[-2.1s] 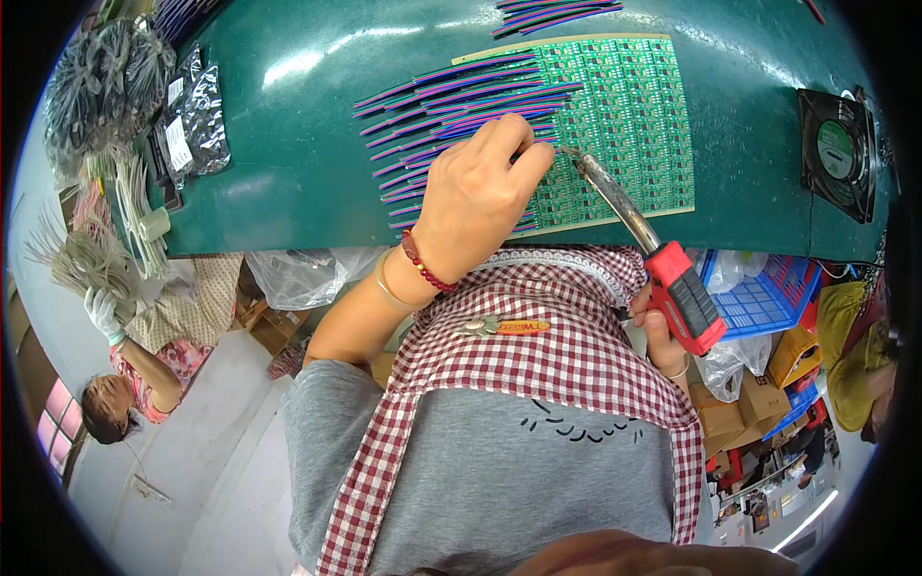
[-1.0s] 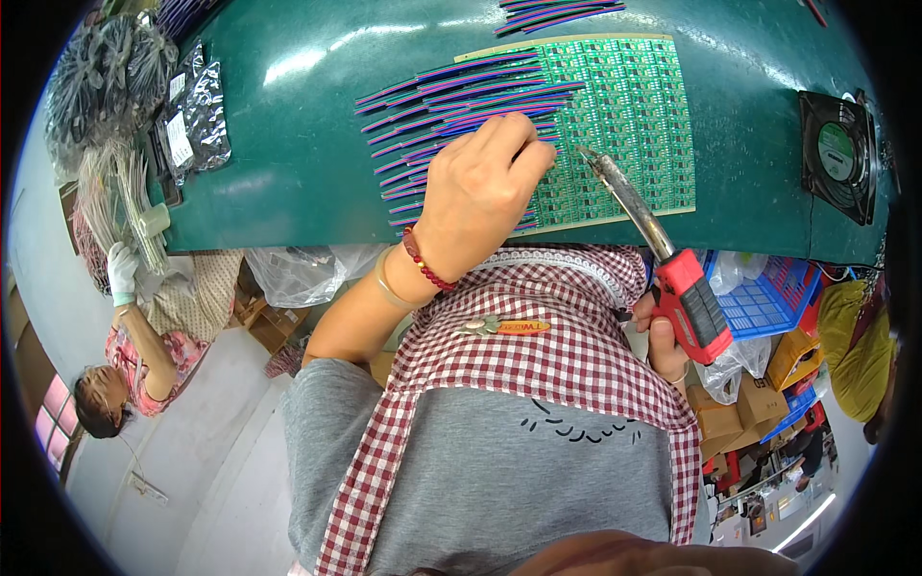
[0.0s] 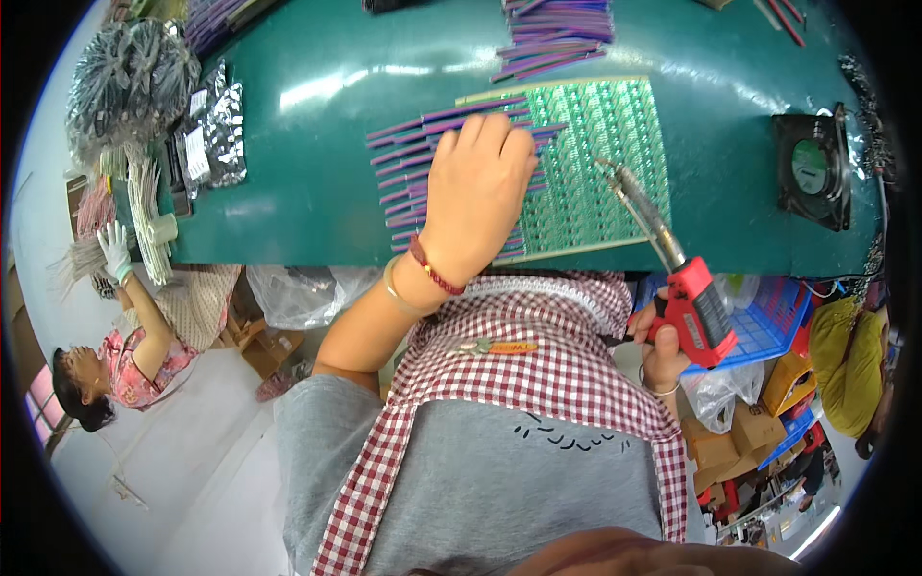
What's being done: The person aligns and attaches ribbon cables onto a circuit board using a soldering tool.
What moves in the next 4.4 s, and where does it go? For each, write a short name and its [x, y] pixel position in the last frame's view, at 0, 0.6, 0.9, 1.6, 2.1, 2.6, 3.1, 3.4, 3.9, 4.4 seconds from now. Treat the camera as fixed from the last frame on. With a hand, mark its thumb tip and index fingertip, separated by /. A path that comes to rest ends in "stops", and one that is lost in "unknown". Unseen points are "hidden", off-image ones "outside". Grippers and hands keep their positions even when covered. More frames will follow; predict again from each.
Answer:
red soldering gun: [689, 282] [707, 243] [714, 226] [724, 219] [728, 227] [732, 234] [718, 254] [667, 272] [647, 287] [655, 292]
left hand: [527, 164]/[522, 158] [536, 195]/[542, 189] [590, 274]/[597, 266] [624, 564]/[619, 570] [616, 561]/[616, 570] [628, 540]/[631, 547] [525, 208]/[526, 201] [521, 207]/[524, 199] [520, 208]/[529, 199] [519, 209]/[531, 197]
right hand: [660, 330]/[658, 285] [687, 278]/[675, 242] [691, 257]/[682, 227] [706, 246]/[693, 217] [712, 255]/[697, 225] [714, 263]/[698, 231] [713, 300]/[686, 258] [659, 322]/[640, 284] [630, 332]/[620, 311] [632, 341]/[622, 324]

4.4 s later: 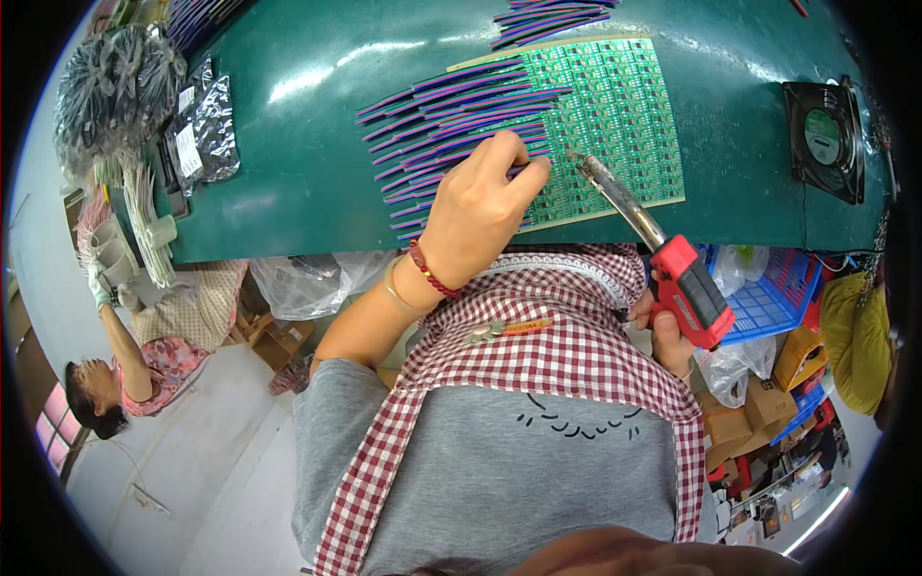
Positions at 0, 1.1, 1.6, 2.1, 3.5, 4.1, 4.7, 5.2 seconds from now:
red soldering gun: [676, 264] [667, 268] [672, 272] [668, 272] [699, 270] [681, 275] [667, 274] [668, 275]
multicolored ribbon cable: hidden hidden hidden hidden [517, 97] [516, 173] stops
right hand: [654, 317]/[642, 298] [637, 316]/[636, 308] [641, 319]/[639, 310] [636, 320]/[636, 310] [670, 324]/[668, 268] [654, 329]/[656, 278] [639, 320]/[637, 308] [639, 320]/[637, 311]

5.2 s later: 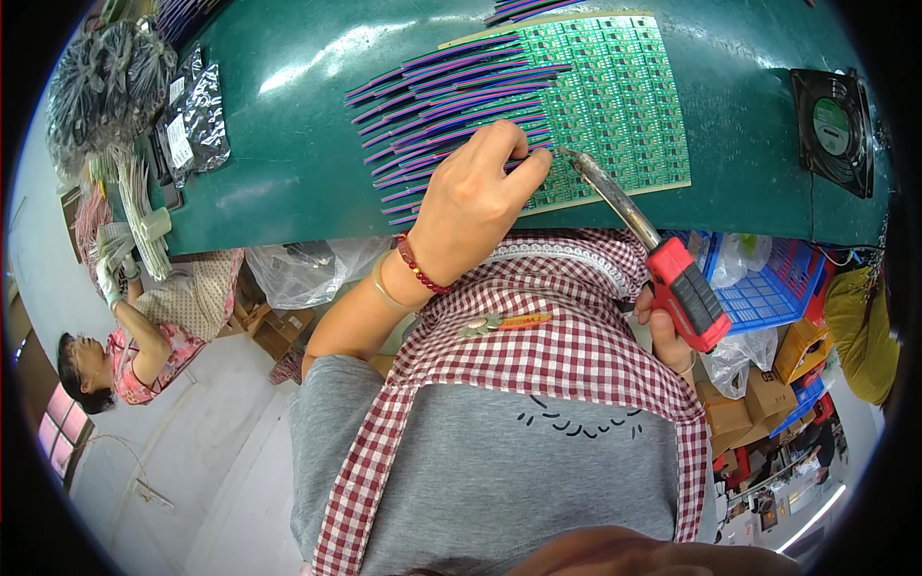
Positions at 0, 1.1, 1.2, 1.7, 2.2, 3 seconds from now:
red soldering gun: [671, 264] [694, 263] [692, 261] [674, 262] [678, 268] [847, 321]
multicolored ribbon cable: [514, 156] [514, 155] [515, 154] [513, 155] [513, 154] [493, 162]
left hand: [524, 174]/[540, 158] [521, 171]/[539, 157] [521, 172]/[540, 156] [525, 169]/[539, 157] [525, 169]/[538, 157] [513, 169]/[521, 161]
right hand: [641, 310]/[639, 300] [664, 321]/[651, 297] [671, 321]/[651, 295] [648, 312]/[644, 300] [647, 315]/[644, 302] [818, 360]/[819, 287]

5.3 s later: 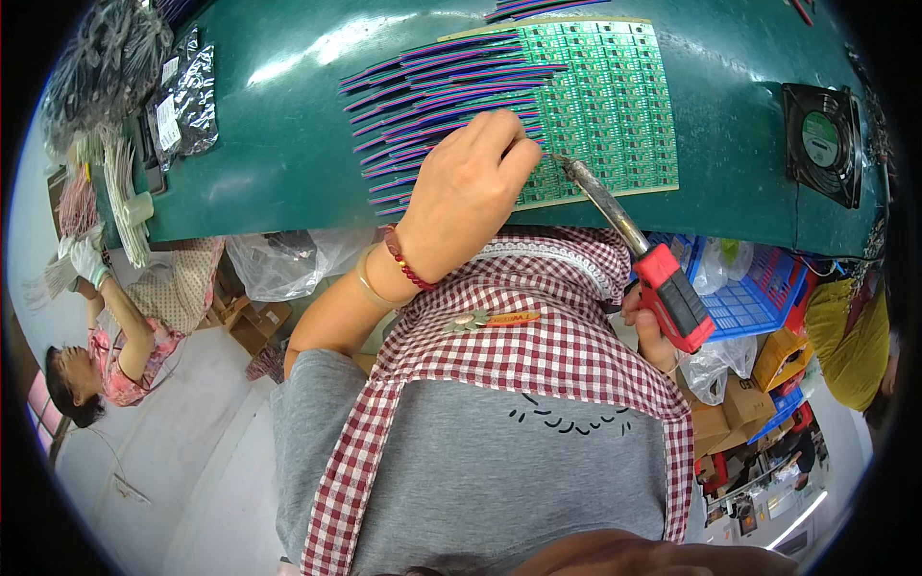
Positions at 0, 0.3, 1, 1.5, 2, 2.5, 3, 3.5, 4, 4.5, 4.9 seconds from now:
red soldering gun: [657, 271] [655, 271] [692, 267] [701, 263] [700, 270] [663, 270] [666, 275] [664, 279] stops
multicolored ribbon cable: hidden hidden hidden [507, 87] [508, 147] [509, 165] stops
multicolored ribbon cable: [509, 69] [509, 69] [509, 69] [508, 72] [514, 114] stops
left hand: [522, 163]/[525, 155] [523, 160]/[524, 154] [526, 143]/[528, 131] [520, 117]/[523, 105] [522, 162]/[536, 148] [523, 178]/[537, 166] [523, 186]/[533, 170] [519, 183]/[538, 167] stops
right hand: [629, 309]/[629, 300] [626, 310]/[625, 299] [662, 317]/[660, 263] [674, 310]/[669, 258] [670, 320]/[665, 264] [638, 315]/[628, 294] [633, 318]/[630, 303] [624, 319]/[626, 309] stops

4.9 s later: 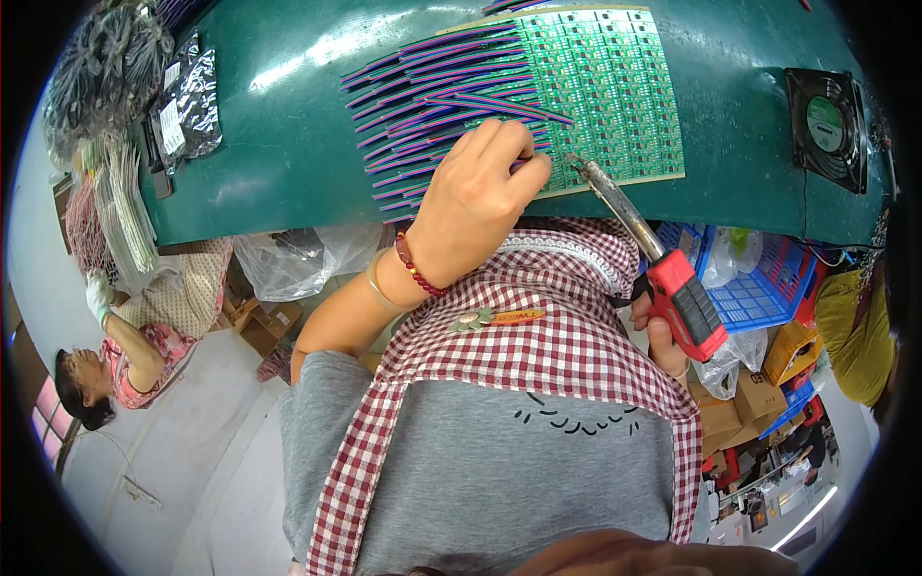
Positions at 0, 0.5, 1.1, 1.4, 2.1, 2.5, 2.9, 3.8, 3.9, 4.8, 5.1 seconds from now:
red soldering gun: [671, 275] [678, 277] [693, 269] [696, 271] [669, 273] [663, 271] [666, 276] stops
multicolored ribbon cable: [486, 102] [486, 102] [488, 104] [497, 113] [516, 161] stops
multicolored ribbon cable: [516, 105] [516, 105] [516, 105] [528, 124] stops
left hand: [520, 177]/[539, 162] [524, 179]/[543, 164] [524, 131]/[532, 119] [528, 131]/[532, 125] [535, 179]/[538, 172] stops
right hand: [637, 318]/[635, 306] [641, 322]/[638, 306] [665, 320]/[666, 263] [668, 322]/[668, 265] [643, 318]/[637, 301] [637, 316]/[635, 304] [641, 322]/[636, 307] stops

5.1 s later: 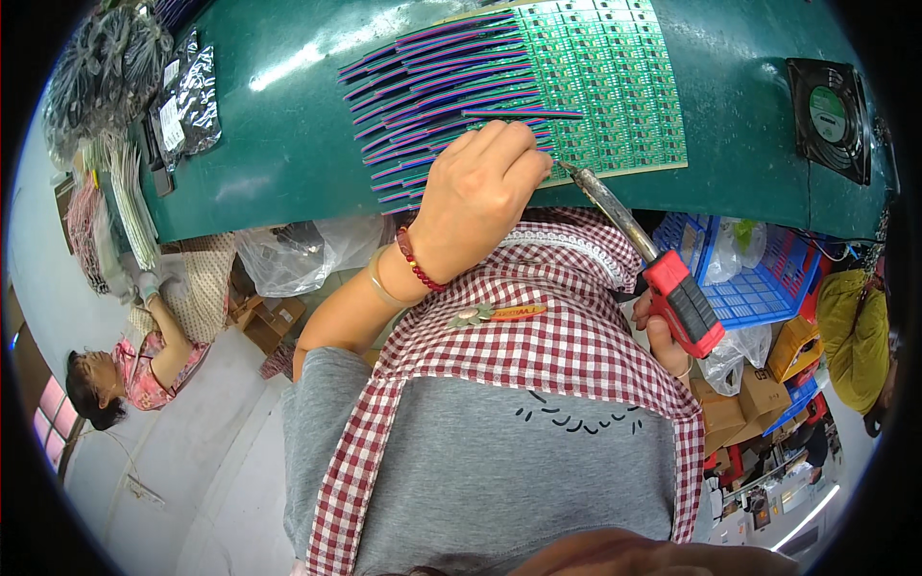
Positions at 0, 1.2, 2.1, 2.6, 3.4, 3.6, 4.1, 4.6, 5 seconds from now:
red soldering gun: [667, 275] [677, 277] [711, 267] [683, 275] [675, 280] stops
multicolored ribbon cable: [521, 114] [521, 114] [522, 113] [515, 167] stops
left hand: [537, 173]/[539, 165] [533, 172]/[539, 164] [556, 120]/[556, 107] [535, 179]/[538, 172] stops
right hand: [639, 316]/[638, 309] [643, 318]/[640, 307] [682, 318]/[680, 260] [653, 325]/[655, 273] [644, 321]/[643, 306] [645, 323]/[641, 311] unknown

